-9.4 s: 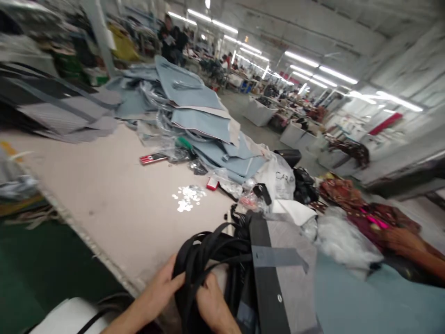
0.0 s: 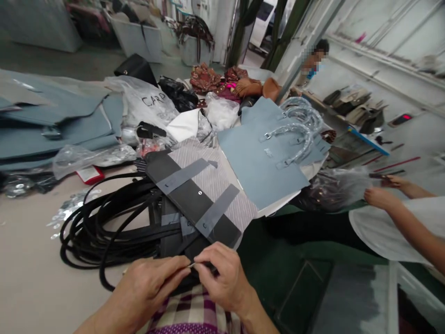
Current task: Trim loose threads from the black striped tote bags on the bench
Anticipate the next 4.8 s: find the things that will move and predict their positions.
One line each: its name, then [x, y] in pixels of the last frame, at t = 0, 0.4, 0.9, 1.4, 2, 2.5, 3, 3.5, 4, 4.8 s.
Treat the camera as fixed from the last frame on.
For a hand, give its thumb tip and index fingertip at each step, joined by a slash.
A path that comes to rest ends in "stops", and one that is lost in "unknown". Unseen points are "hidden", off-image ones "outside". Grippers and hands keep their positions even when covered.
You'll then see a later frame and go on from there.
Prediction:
black striped tote bag panel: [200, 193] [200, 193] [200, 193] [200, 193] [198, 192] [207, 165] [259, 174] [252, 173] stops
roll of narrow double-sided tape: [190, 266] [201, 247] [180, 237] [173, 240] [157, 262] [181, 257] [205, 253] [198, 247] [187, 245] [177, 239]
left hand: [186, 272]/[188, 271] [198, 252]/[201, 255] [181, 238]/[183, 241] [174, 242]/[176, 241] [156, 270]/[159, 260] unknown
right hand: [199, 264]/[194, 265] [207, 248]/[204, 252] [203, 191]/[206, 195] [199, 195]/[201, 195] [192, 225]/[192, 216] [227, 179]/[221, 179] [279, 163]/[281, 161] [203, 242]/[197, 245] [193, 241]/[189, 245] [181, 236]/[178, 242]

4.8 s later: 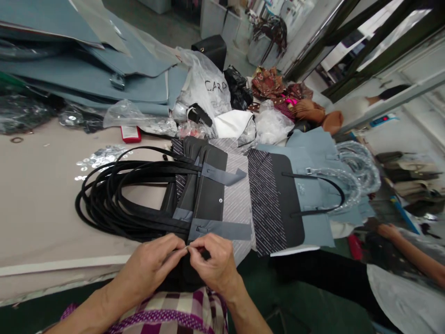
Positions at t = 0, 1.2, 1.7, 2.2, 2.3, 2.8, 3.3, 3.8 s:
black striped tote bag panel: [219, 200] [219, 200] [220, 207] [288, 217] [272, 210] stops
roll of narrow double-sided tape: [188, 248] [144, 283] [170, 280] [195, 278] [197, 281] [190, 281] [175, 265] [182, 250]
left hand: [184, 248]/[183, 256] [156, 258]/[155, 261] unknown
right hand: [193, 248]/[188, 252] [211, 207]/[214, 204] [197, 221]/[195, 217] [334, 218]/[326, 219] [333, 226]/[330, 222] [198, 281]/[191, 285] [183, 265]/[176, 270] [188, 251]/[183, 256]

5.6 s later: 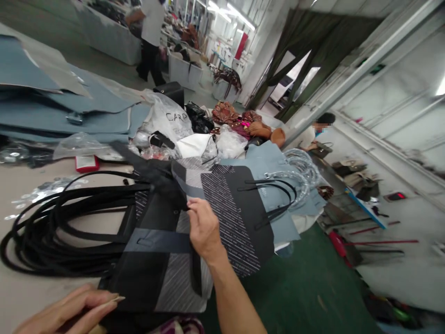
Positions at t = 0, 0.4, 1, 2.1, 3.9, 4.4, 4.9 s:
black striped tote bag panel: [177, 195] [243, 219] [239, 214] [239, 214] hidden hidden hidden
black striped tote bag panel: [163, 255] [163, 255] [163, 255] [163, 255] [246, 222] [235, 217] [235, 217]
roll of narrow double-sided tape: hidden [144, 295] [142, 287] [93, 294] [144, 285] [147, 277] [133, 262]
right hand: [193, 212]/[185, 209] [280, 206]/[280, 209] [150, 281]/[142, 286] [174, 210]/[176, 213] [275, 204]/[274, 206] [154, 275]/[146, 273] [139, 263]/[132, 269]

